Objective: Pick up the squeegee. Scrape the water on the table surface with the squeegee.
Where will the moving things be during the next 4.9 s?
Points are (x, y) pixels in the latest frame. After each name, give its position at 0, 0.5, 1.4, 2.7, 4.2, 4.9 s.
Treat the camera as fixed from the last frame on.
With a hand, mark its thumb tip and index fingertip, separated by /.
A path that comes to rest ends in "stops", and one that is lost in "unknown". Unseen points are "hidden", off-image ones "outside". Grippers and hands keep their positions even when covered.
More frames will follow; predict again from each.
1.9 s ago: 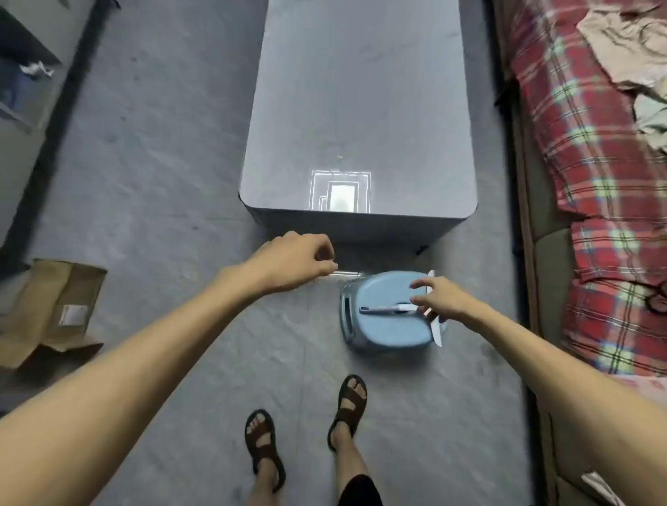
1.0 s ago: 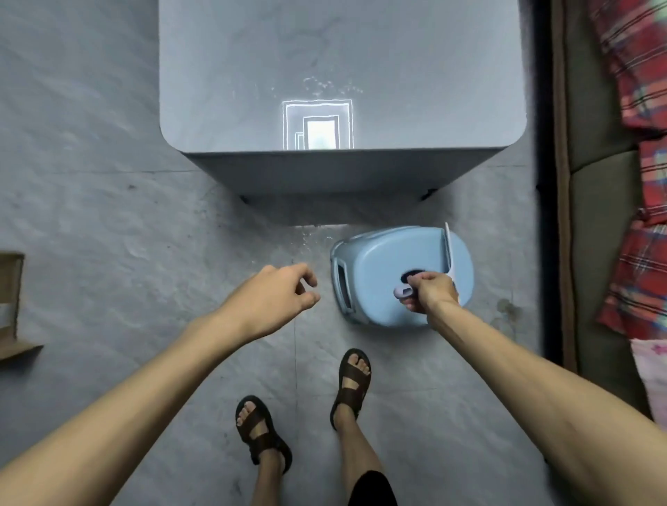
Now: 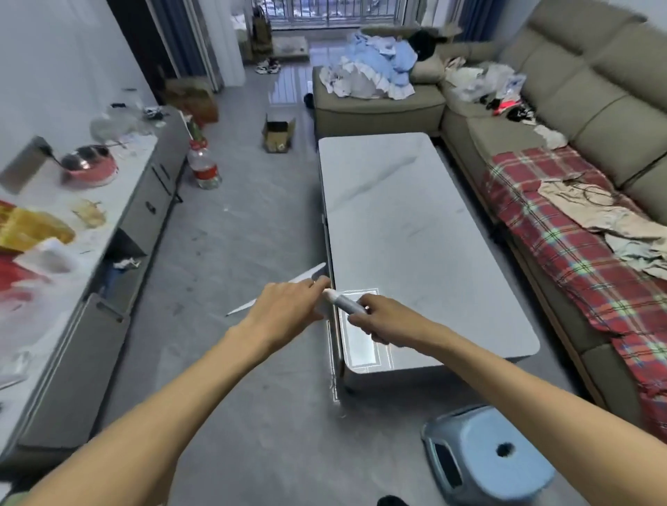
white plastic squeegee: (326, 294) (282, 196) (352, 102) (419, 122) (424, 123) (394, 142)
left hand: (320, 309)/(320, 287) (283, 200)/(283, 197) (327, 86)/(327, 89) (373, 134)/(376, 137) (372, 131)/(374, 128) (366, 131)/(367, 132)
right hand: (348, 314)/(357, 319) (296, 203)/(305, 207) (354, 101)/(352, 110) (417, 127)/(421, 126) (418, 126)/(420, 128) (390, 144)/(397, 140)

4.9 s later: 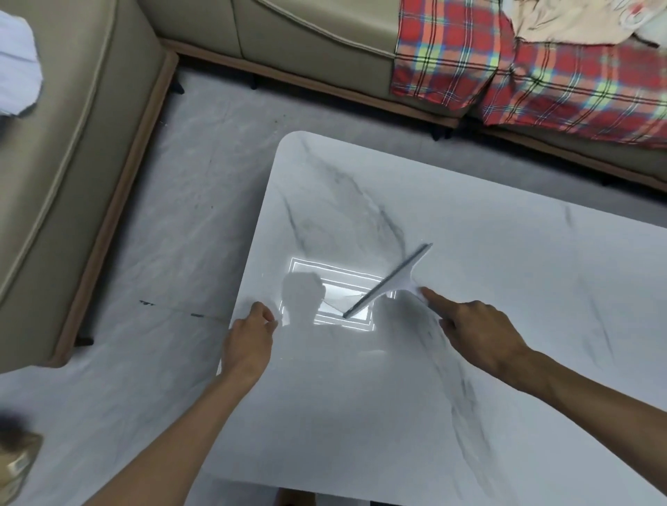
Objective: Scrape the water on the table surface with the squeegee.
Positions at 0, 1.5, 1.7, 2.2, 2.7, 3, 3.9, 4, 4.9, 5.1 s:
white plastic squeegee: (402, 282) (259, 414) (292, 403) (317, 430) (267, 455) (354, 446) (464, 446) (448, 456) (509, 458) (441, 479)
left hand: (265, 322)/(266, 320) (217, 440)/(206, 424) (232, 446)/(225, 425) (205, 450)/(200, 432) (206, 482)/(199, 454) (235, 482)/(232, 455) (301, 493)/(302, 469) (301, 493)/(301, 467) (326, 474)/(325, 465) (301, 478)/(311, 472)
right hand: (446, 316)/(422, 282) (300, 411)/(274, 395) (346, 400)/(316, 386) (377, 444)/(349, 417) (337, 451)/(300, 437) (412, 464)/(389, 434) (530, 473)/(498, 444) (520, 475)/(484, 449) (563, 464)/(531, 443) (487, 470)/(453, 461)

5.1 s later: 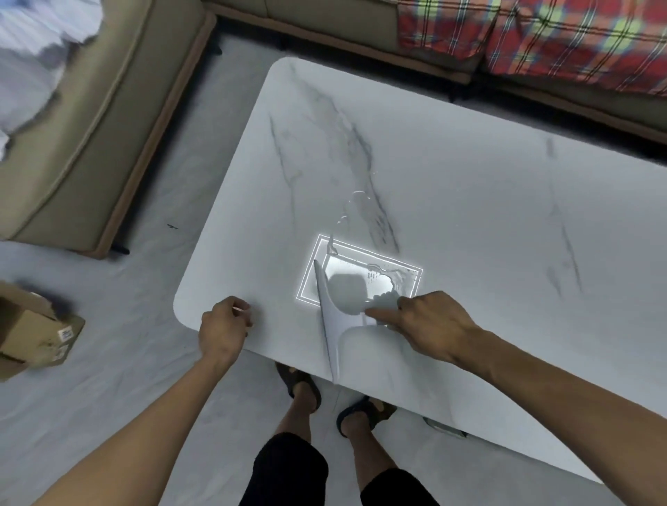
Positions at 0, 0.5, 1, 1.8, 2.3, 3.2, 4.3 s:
white plastic squeegee: (344, 320) (265, 274) (410, 233) (431, 83) (477, 138) (430, 85) (371, 207)
left hand: (234, 309)/(245, 310) (219, 292)/(215, 284) (293, 242)/(291, 235) (347, 222)/(335, 216) (351, 223)/(336, 212) (340, 227)/(341, 213) (329, 247)/(330, 233)
right hand: (387, 321)/(357, 308) (312, 272)/(283, 262) (459, 247)/(443, 230) (451, 108)/(445, 99) (504, 159)/(499, 146) (440, 109)/(436, 107) (406, 219)/(387, 206)

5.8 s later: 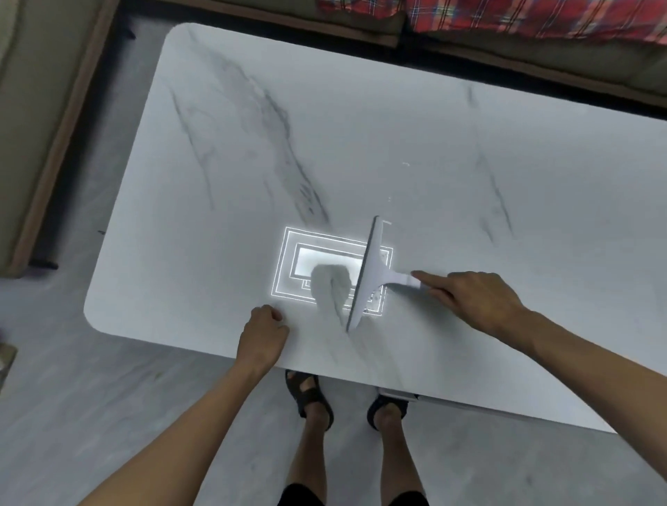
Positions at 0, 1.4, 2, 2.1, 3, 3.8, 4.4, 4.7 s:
white plastic squeegee: (384, 275) (406, 352) (237, 362) (225, 347) (391, 368) (528, 329) (493, 338) (536, 263)
left hand: (281, 327)/(281, 317) (289, 356)/(277, 346) (213, 362)/(213, 353) (206, 363)/(207, 355) (336, 362)/(333, 349) (396, 368)/(387, 353) (393, 368)/(383, 351) (390, 316)/(384, 314)
right hand: (437, 287)/(419, 270) (464, 360)/(440, 341) (277, 351)/(260, 339) (261, 338)/(246, 328) (440, 372)/(417, 355) (585, 331)/(548, 317) (549, 334)/(522, 321) (603, 279)/(572, 262)

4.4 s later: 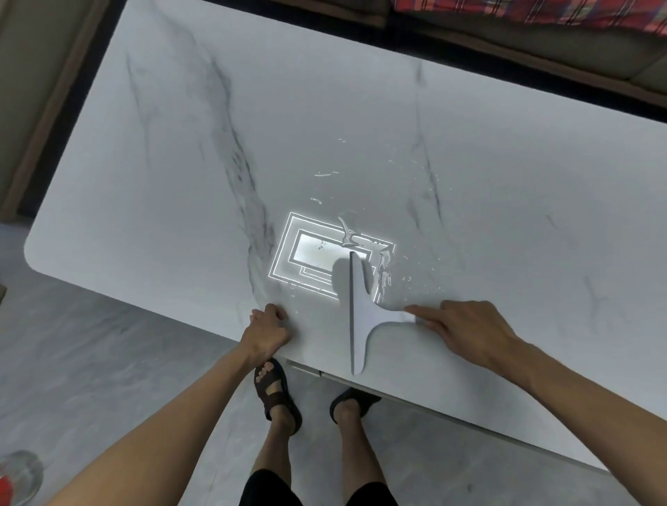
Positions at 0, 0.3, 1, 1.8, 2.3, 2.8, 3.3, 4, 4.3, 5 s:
white plastic squeegee: (375, 315) (410, 239) (342, 19) (420, 37) (411, 133) (330, 63) (394, 182) (284, 290) (223, 321) (423, 265)
left hand: (282, 334)/(280, 318) (278, 281)/(275, 280) (288, 199)/(287, 192) (291, 188)/(286, 185) (303, 187)/(291, 189) (289, 203)/(286, 194) (294, 244)/(294, 235) (217, 285)/(212, 282) (199, 317)/(197, 311) (284, 315)/(283, 310)
right hand: (427, 317)/(408, 302) (467, 259)/(449, 242) (360, 54)/(358, 52) (430, 75)/(431, 70) (422, 169)/(424, 144) (352, 109)/(347, 86) (440, 220)/(422, 188) (323, 305)/(302, 283) (274, 315)/(246, 304) (468, 290)/(458, 271)

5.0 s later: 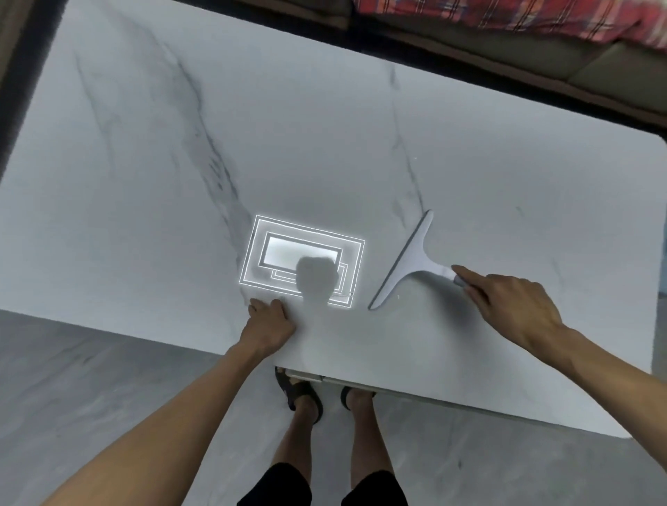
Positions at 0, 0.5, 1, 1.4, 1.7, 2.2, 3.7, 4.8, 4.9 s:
white plastic squeegee: (420, 263) (262, 326) (408, 336) (475, 352) (395, 382) (521, 353) (472, 90) (520, 72) (516, 97)
left hand: (283, 324)/(280, 319) (237, 319)/(238, 317) (325, 368)/(325, 358) (363, 374)/(361, 362) (354, 382)/(349, 374) (376, 368)/(374, 363) (365, 241)/(363, 242) (390, 236)/(380, 230) (392, 238)/(382, 232)
right hand: (466, 283)/(453, 266) (305, 333)/(288, 316) (464, 354)/(445, 333) (524, 371)/(498, 350) (436, 386)/(414, 370) (575, 361)/(548, 345) (496, 123)/(491, 125) (540, 100)/(534, 102) (540, 127)/(532, 117)

